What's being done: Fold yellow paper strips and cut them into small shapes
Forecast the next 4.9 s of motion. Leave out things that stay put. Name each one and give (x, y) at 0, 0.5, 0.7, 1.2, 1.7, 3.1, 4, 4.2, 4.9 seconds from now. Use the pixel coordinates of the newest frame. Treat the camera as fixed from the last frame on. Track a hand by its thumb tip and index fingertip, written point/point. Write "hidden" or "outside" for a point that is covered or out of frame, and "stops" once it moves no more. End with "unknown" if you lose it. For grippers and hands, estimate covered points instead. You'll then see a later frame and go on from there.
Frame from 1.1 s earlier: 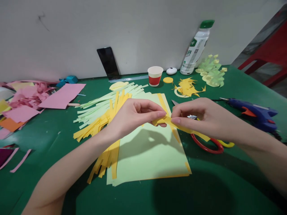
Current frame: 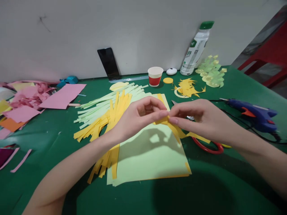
yellow paper strip: (176, 129) (177, 123) (173, 130) (167, 130) (162, 129) (160, 142) (165, 149) (165, 149) (163, 147)
left hand: (172, 116)/(166, 113) (170, 113)/(166, 112) (168, 113)/(167, 112) (169, 116)/(171, 111) (170, 118)/(166, 118) (169, 116)/(158, 135) (168, 112)/(158, 132) (172, 116)/(161, 131) (173, 121)/(166, 131)
right hand: (165, 120)/(171, 129) (168, 113)/(171, 121) (168, 116)/(170, 119) (169, 116)/(175, 123) (166, 117)/(169, 126) (168, 118)/(169, 133) (166, 123)/(178, 135) (166, 122)/(178, 133) (173, 122)/(186, 139)

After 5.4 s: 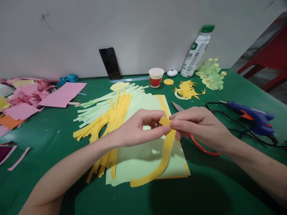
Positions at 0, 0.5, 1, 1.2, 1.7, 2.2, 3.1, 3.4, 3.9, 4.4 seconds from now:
yellow paper strip: (167, 150) (173, 146) (172, 146) (172, 146) (167, 149) (162, 147) (164, 157) (162, 157) (167, 159) (167, 154)
left hand: (173, 128)/(161, 136) (172, 116)/(170, 114) (170, 117)/(168, 118) (170, 116)/(168, 118) (176, 124)/(168, 126) (173, 116)/(165, 129) (173, 125)/(163, 145) (172, 124)/(163, 144) (173, 125)/(164, 144) (175, 121)/(168, 141)
right hand: (168, 121)/(180, 142) (161, 127)/(175, 137) (164, 124)/(179, 138) (163, 125)/(179, 138) (171, 119)/(176, 123) (171, 113)/(175, 120) (172, 120)/(181, 136) (171, 125)/(186, 140) (172, 126)/(188, 140) (174, 120)/(188, 134)

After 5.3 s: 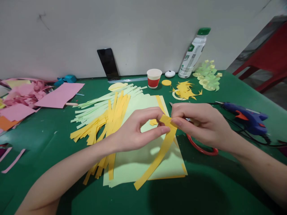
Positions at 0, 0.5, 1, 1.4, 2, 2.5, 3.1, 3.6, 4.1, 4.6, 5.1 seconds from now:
yellow paper strip: (164, 149) (161, 149) (160, 149) (157, 149) (158, 144) (157, 139) (163, 141) (134, 144) (131, 141) (126, 140) (123, 99)
left hand: (171, 129)/(164, 135) (169, 122)/(164, 132) (168, 122)/(163, 136) (168, 123)/(161, 135) (168, 119)/(160, 127) (166, 127)/(166, 123) (164, 111)/(161, 113) (168, 113)/(162, 116) (170, 114)/(167, 118) (168, 114)/(169, 105) (166, 113)/(166, 111)
right hand: (169, 120)/(188, 131) (168, 118)/(184, 130) (170, 115)/(180, 131) (166, 118)/(171, 132) (164, 121)/(170, 126) (167, 115)/(173, 120) (164, 115)/(162, 122) (160, 118)/(173, 134) (160, 124)/(160, 132) (165, 115)/(173, 127) (165, 117)/(170, 124)

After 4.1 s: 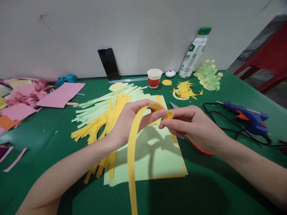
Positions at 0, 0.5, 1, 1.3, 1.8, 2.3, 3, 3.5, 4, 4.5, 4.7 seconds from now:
yellow paper strip: (132, 140) (126, 139) (124, 99) (145, 148) (187, 139) (196, 131) (208, 132) (207, 130) (195, 133) (199, 132) (199, 128)
left hand: (170, 114)/(167, 118) (168, 114)/(169, 104) (166, 112)/(166, 111) (165, 115)/(172, 112) (161, 120)/(183, 116) (162, 113)/(169, 112) (165, 114)/(159, 126) (164, 114)/(160, 126) (164, 116)/(161, 128) (165, 119)/(162, 129) (164, 115)/(159, 129)
right hand: (160, 124)/(160, 132) (166, 114)/(173, 127) (166, 117)/(170, 123) (169, 117)/(177, 130) (170, 113)/(189, 130) (164, 120)/(165, 117) (164, 116)/(168, 122) (164, 116)/(170, 123) (160, 123)/(172, 127) (162, 120)/(177, 126) (164, 120)/(169, 122)

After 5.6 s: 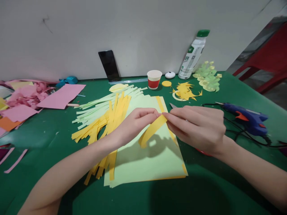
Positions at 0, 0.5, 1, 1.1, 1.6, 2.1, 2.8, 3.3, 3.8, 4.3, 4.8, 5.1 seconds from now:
yellow paper strip: (152, 128) (167, 140) (101, 124) (114, 113) (135, 109) (128, 108) (144, 97) (137, 94) (181, 87) (183, 88) (185, 83) (188, 77)
left hand: (159, 113)/(154, 127) (164, 121)/(169, 123) unknown
right hand: (168, 120)/(162, 125) (167, 125)/(176, 133) (173, 114)/(174, 115) (173, 117)/(173, 111) (170, 120)/(171, 114) (166, 127)/(172, 133) (163, 116)/(166, 130) (162, 121)/(166, 132) (166, 115)/(176, 124) (165, 116)/(167, 116) (163, 115)/(173, 120) (163, 116)/(174, 121)

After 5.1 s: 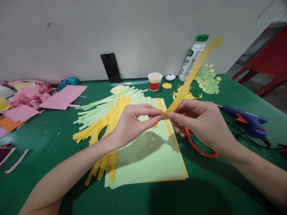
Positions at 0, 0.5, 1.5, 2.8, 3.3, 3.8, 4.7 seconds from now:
yellow paper strip: (188, 81) (186, 90) (175, 102) (175, 106) (175, 108) (173, 71) (218, 122)
left hand: (164, 118)/(166, 121) (168, 119)/(169, 124) (169, 122)/(167, 130) (172, 126)/(171, 138) (169, 121)/(168, 126) (162, 119)/(175, 120) (167, 116)/(171, 119)
right hand: (164, 118)/(175, 122) (165, 120)/(172, 120) (165, 120)/(175, 122) (167, 125)/(171, 135) (167, 125)/(180, 135) (171, 113)/(179, 128) (164, 119)/(179, 131)

